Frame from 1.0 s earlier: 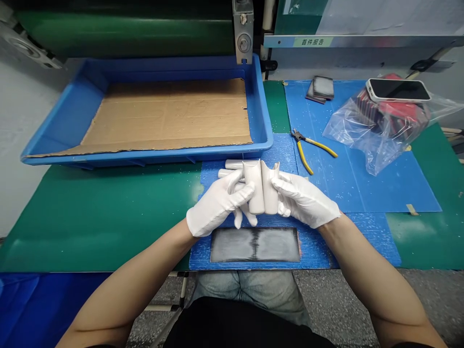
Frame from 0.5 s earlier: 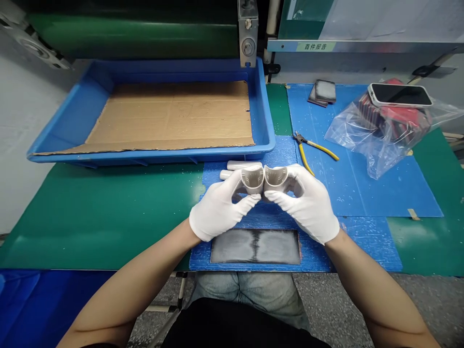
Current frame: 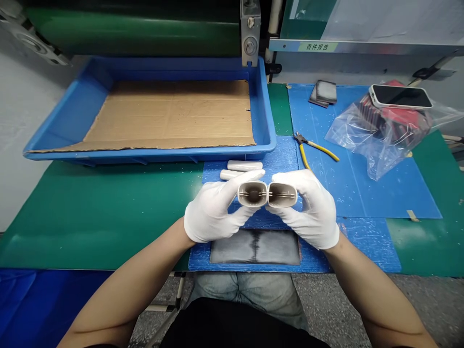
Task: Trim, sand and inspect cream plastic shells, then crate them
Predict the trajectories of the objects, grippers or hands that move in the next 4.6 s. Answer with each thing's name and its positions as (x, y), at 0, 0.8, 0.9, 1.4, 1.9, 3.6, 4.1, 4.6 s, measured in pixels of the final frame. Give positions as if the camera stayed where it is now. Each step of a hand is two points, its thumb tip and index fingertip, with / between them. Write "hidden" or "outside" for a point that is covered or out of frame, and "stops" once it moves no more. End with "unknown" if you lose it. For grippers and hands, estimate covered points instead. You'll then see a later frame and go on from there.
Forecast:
cream plastic shell: (252, 193) (248, 203) (247, 205) (247, 207) (262, 201) hidden hidden (255, 186)
cream plastic shell: (282, 194) (279, 204) (278, 206) (280, 207) (290, 197) (282, 202) (281, 201) (276, 185)
left hand: (255, 204)/(260, 172) (252, 208)/(267, 182) (253, 209)/(267, 183) (252, 210)/(265, 189) (259, 208)/(263, 183) unknown
right hand: (268, 205)/(270, 184) (272, 212)/(262, 184) (271, 213)/(262, 186) (274, 211)/(266, 183) (269, 206)/(271, 184) (267, 208)/(267, 184) (267, 208)/(267, 185) (263, 197)/(265, 185)

